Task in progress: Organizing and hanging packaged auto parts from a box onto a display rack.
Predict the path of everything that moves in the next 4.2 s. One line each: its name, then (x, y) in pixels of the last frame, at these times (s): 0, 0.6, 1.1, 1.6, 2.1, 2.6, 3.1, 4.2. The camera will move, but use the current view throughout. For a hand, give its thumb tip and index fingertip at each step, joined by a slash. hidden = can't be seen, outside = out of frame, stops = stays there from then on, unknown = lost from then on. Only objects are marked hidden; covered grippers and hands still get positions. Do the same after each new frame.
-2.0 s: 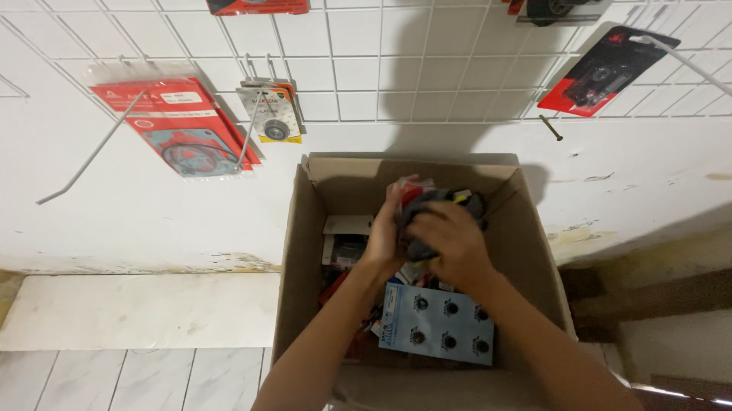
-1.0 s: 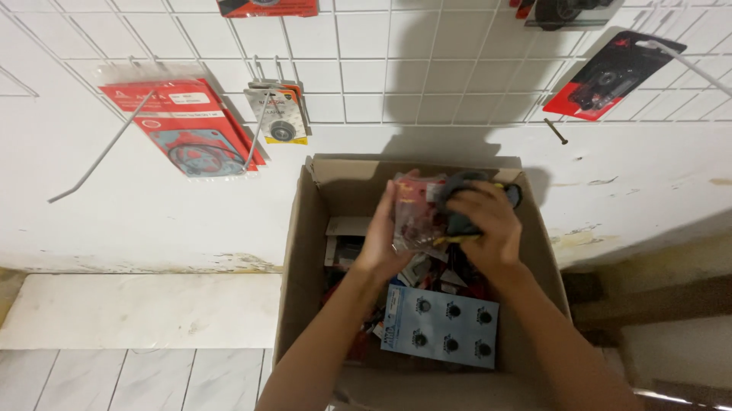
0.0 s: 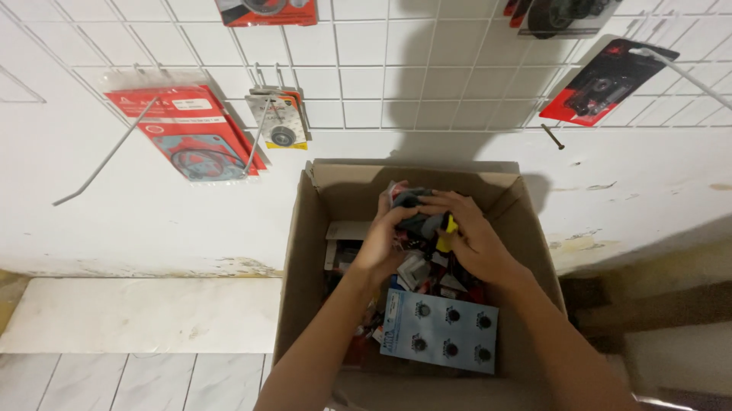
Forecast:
red and clear plastic parts packet: (406, 211) (413, 212) (407, 228) (416, 227) (416, 234) (422, 237) (425, 219) (407, 221)
gray and yellow cleaning cloth: (426, 219) (436, 222) (420, 213) (439, 202) (424, 214) (431, 205) (462, 187) (418, 211)
left hand: (412, 207)/(405, 181) (422, 218)/(424, 188) (394, 196)/(415, 193) (404, 185)/(423, 185) (399, 195)/(427, 195) (410, 180)/(420, 191) (407, 187)/(427, 176) (395, 189)/(391, 187)
right hand: (448, 224)/(427, 192) (455, 206)/(455, 197) (432, 224)/(423, 199) (443, 216)/(438, 192) (423, 232)/(411, 212) (443, 216)/(428, 198) (464, 201)/(453, 175) (438, 226)/(419, 218)

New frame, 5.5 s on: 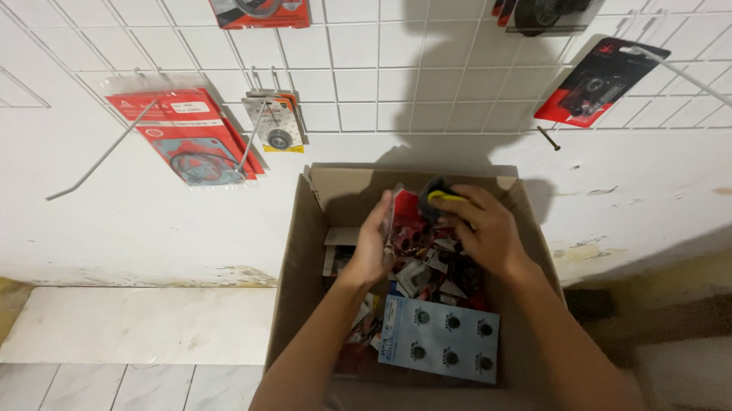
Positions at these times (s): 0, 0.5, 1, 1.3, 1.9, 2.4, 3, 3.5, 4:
red and clear plastic parts packet: (408, 223) (405, 226) (409, 226) (410, 224) (407, 232) (411, 228) (409, 242) (409, 236) (414, 228)
gray and yellow cleaning cloth: (438, 200) (428, 210) (410, 222) (439, 198) (413, 216) (442, 200) (413, 224) (416, 218) (450, 194)
left hand: (386, 189)/(407, 188) (393, 194)/(396, 193) (389, 194)/(401, 194) (391, 192)/(410, 195) (391, 194)/(409, 195) (390, 197)/(393, 196) (396, 202)/(414, 208) (396, 197)/(418, 202) (392, 187)/(422, 191)
right hand: (455, 216)/(437, 204) (447, 225)/(428, 219) (422, 239)/(408, 237) (461, 219)/(439, 208) (434, 227)/(416, 225) (463, 216)/(441, 211) (430, 241)/(410, 240) (439, 231)/(416, 233) (449, 212)/(444, 191)

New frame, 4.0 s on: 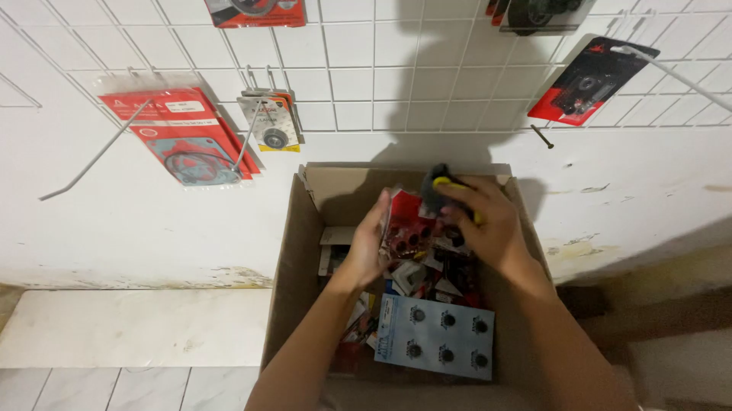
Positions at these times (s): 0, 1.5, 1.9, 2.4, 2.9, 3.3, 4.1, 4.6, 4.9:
red and clear plastic parts packet: (408, 226) (382, 200) (384, 199) (391, 204) (383, 206) (413, 231) (405, 220) (409, 217) (412, 224)
gray and yellow cleaning cloth: (444, 192) (415, 206) (395, 227) (427, 201) (403, 229) (424, 204) (425, 201) (441, 189) (411, 211)
left hand: (385, 185)/(416, 189) (342, 179)/(363, 179) (341, 179)/(362, 180) (351, 185)/(372, 183) (337, 189)/(380, 179) (395, 201)/(430, 196) (388, 175)/(401, 185) (385, 175)/(408, 187) (383, 183)/(417, 195)
right hand: (443, 209)/(437, 189) (420, 221)/(409, 200) (408, 241)/(396, 230) (437, 217)/(426, 199) (408, 243)/(399, 229) (430, 213)/(420, 197) (444, 209)/(431, 205) (451, 204)/(439, 194) (428, 225)/(414, 220)

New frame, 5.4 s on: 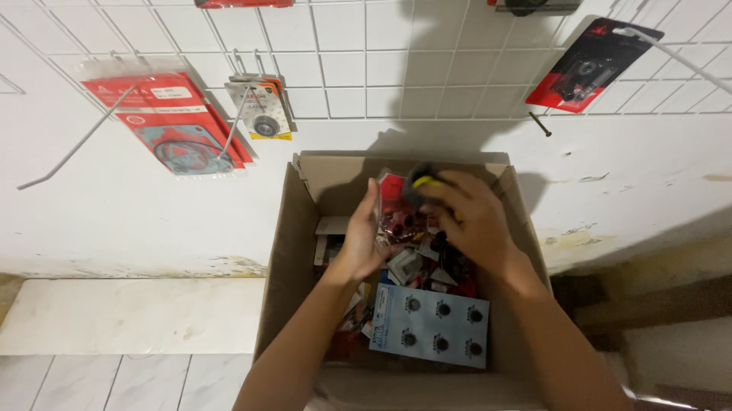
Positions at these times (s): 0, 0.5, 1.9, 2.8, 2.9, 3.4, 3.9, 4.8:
red and clear plastic parts packet: (400, 210) (400, 208) (389, 197) (395, 204) (404, 212) (403, 218) (416, 202) (397, 198)
gray and yellow cleaning cloth: (423, 185) (440, 185) (385, 230) (391, 218) (432, 191) (430, 194) (389, 227) (385, 217)
left hand: (368, 180)/(408, 189) (362, 170)/(406, 178) (351, 179)/(374, 175) (379, 190)/(394, 187) (390, 190)/(407, 187) (394, 191)/(400, 187) (382, 194)/(403, 191) (373, 189)/(389, 192)
right hand: (443, 203)/(421, 186) (438, 197)/(430, 179) (381, 251)/(383, 213) (394, 238)/(396, 205) (425, 203)/(437, 175) (425, 205)/(435, 176) (390, 251)/(390, 218) (390, 241)/(392, 210)

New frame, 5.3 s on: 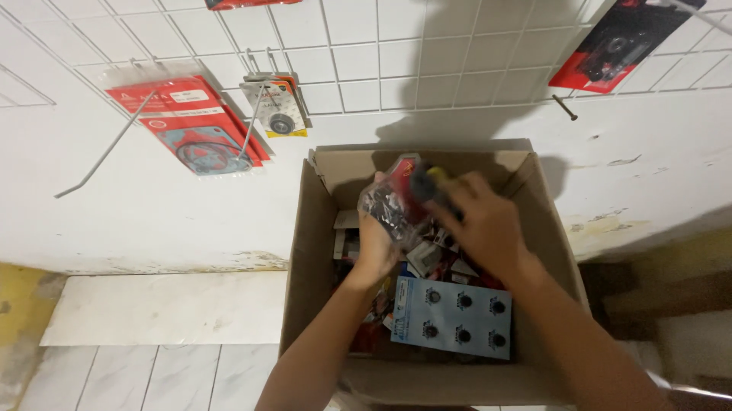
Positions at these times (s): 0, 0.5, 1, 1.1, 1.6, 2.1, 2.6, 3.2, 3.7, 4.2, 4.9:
red and clear plastic parts packet: (398, 201) (402, 207) (416, 205) (421, 208) (416, 199) (419, 209) (426, 211) (436, 200) (433, 198) (409, 208) (393, 190)
gray and yellow cleaning cloth: (430, 187) (439, 214) (418, 224) (406, 242) (403, 230) (445, 185) (458, 179) (404, 224) (409, 214) (428, 192) (398, 236)
left hand: (383, 179)/(400, 192) (390, 178)/(402, 182) (422, 209)/(434, 199) (426, 206)/(434, 193) (402, 182)/(417, 177) (406, 188)/(424, 185) (414, 188)/(432, 184) (404, 195)/(418, 173) (427, 206)/(429, 193) (397, 181)/(415, 188) (380, 169)/(398, 177)
right hand: (434, 206)/(439, 183) (446, 230)/(434, 206) (415, 249)/(408, 223) (413, 256)/(403, 236) (412, 249)/(408, 226) (441, 200)/(449, 171) (449, 190)/(460, 164) (405, 244)/(401, 214) (413, 233)/(412, 206) (433, 206)/(436, 184) (396, 255)/(393, 225)

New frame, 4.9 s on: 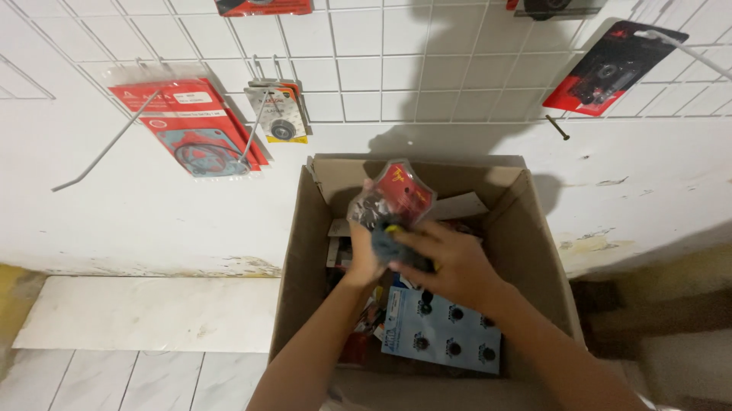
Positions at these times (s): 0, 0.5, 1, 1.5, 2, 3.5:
red and clear plastic parts packet: (391, 200) (397, 199) (410, 220) (424, 210) (425, 203) (426, 221)
gray and yellow cleaning cloth: (396, 244) (396, 232) (432, 197) (457, 203) (482, 188) (448, 200)
left hand: (380, 179)/(396, 187) (385, 184)/(404, 188) (402, 193)/(421, 191) (406, 202)/(433, 185) (398, 171)/(418, 168) (423, 214)/(436, 184)
right hand: (393, 263)/(391, 234) (401, 249)/(397, 223) (434, 212)/(441, 185) (437, 206)/(439, 196) (458, 186)/(476, 188) (472, 209)/(441, 193)

